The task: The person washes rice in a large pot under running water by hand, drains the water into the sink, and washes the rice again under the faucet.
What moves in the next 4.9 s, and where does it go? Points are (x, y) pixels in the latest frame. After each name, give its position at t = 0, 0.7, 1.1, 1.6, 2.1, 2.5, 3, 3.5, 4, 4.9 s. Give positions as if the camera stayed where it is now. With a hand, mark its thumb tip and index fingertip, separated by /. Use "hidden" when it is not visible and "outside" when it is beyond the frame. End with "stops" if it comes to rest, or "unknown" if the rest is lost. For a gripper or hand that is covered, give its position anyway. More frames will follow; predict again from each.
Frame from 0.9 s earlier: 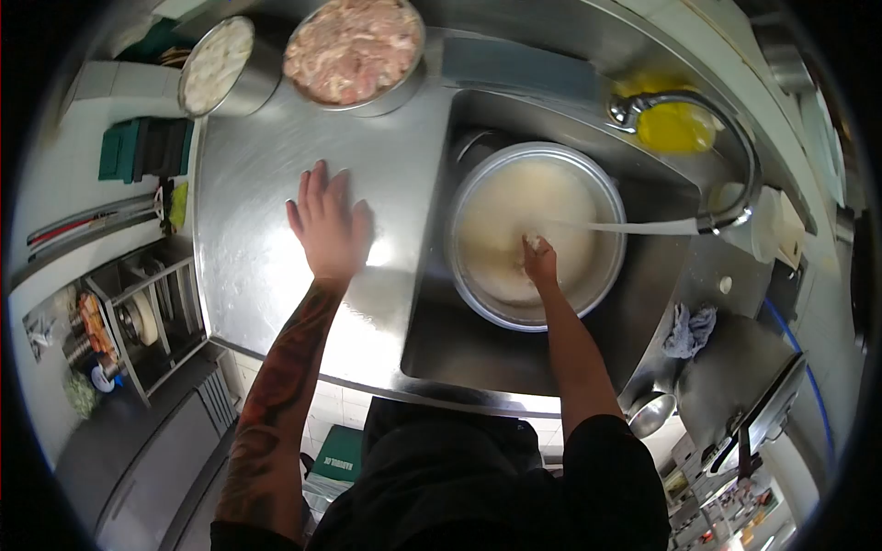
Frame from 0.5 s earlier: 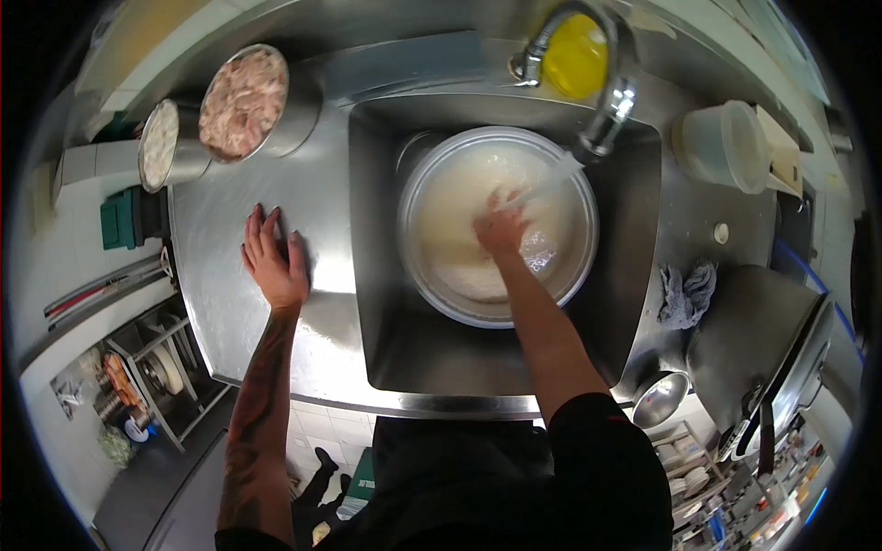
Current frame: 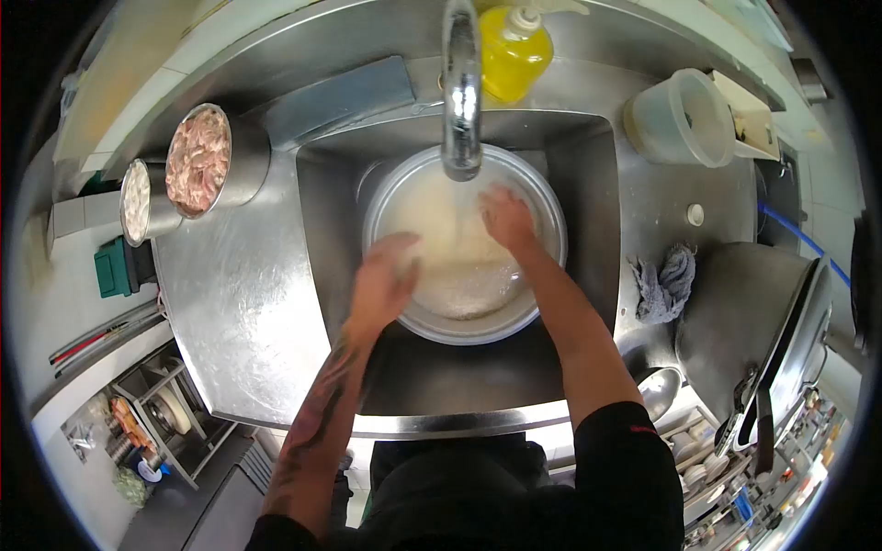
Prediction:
left hand: (404, 259)/(398, 234) (442, 241)/(435, 238) (446, 225)/(445, 226) (431, 217)/(423, 211) (438, 251)/(429, 255) (445, 231)/(443, 229) (436, 224)/(432, 213) (438, 258)/(420, 261) (448, 243)/(445, 241) (435, 251)/(417, 248)
right hand: (485, 212)/(486, 196) (470, 235)/(477, 240) (463, 227)/(466, 226) (497, 220)/(507, 207) (481, 251)/(474, 257) (471, 239)/(469, 242) (488, 219)/(499, 201) (486, 250)/(489, 259) (462, 242)/(464, 241) (487, 257)/(501, 261)

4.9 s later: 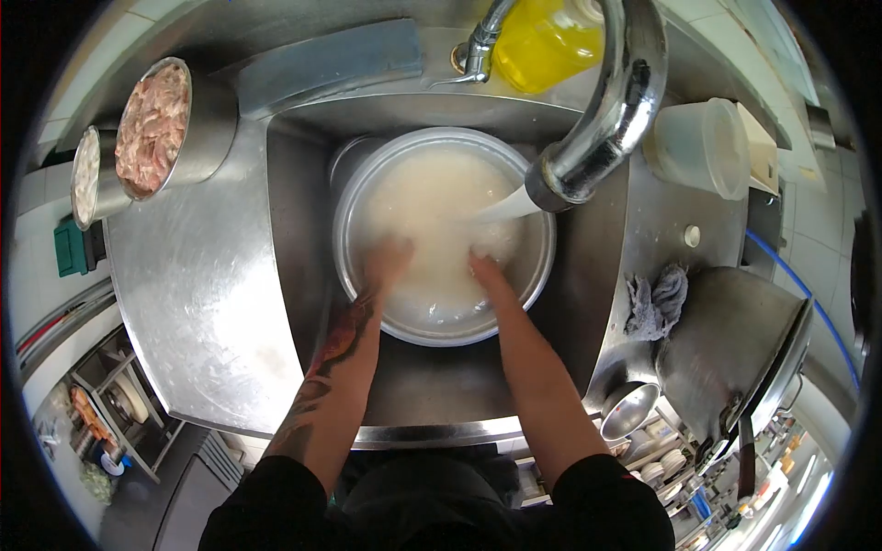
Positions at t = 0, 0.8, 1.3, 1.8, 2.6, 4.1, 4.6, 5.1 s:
left hand: (411, 241)/(391, 236) (428, 239)/(425, 236) (417, 266)/(411, 257) (424, 261)/(421, 253) (428, 243)/(408, 240) (420, 253)/(409, 251) (435, 232)/(434, 230) (428, 247)/(416, 224)
right hand: (465, 250)/(478, 255) (458, 244)/(469, 237) (454, 261)/(470, 234) (454, 251)/(459, 233) (458, 242)/(469, 241) (454, 254)/(443, 257) (450, 234)/(455, 236) (463, 250)/(488, 230)

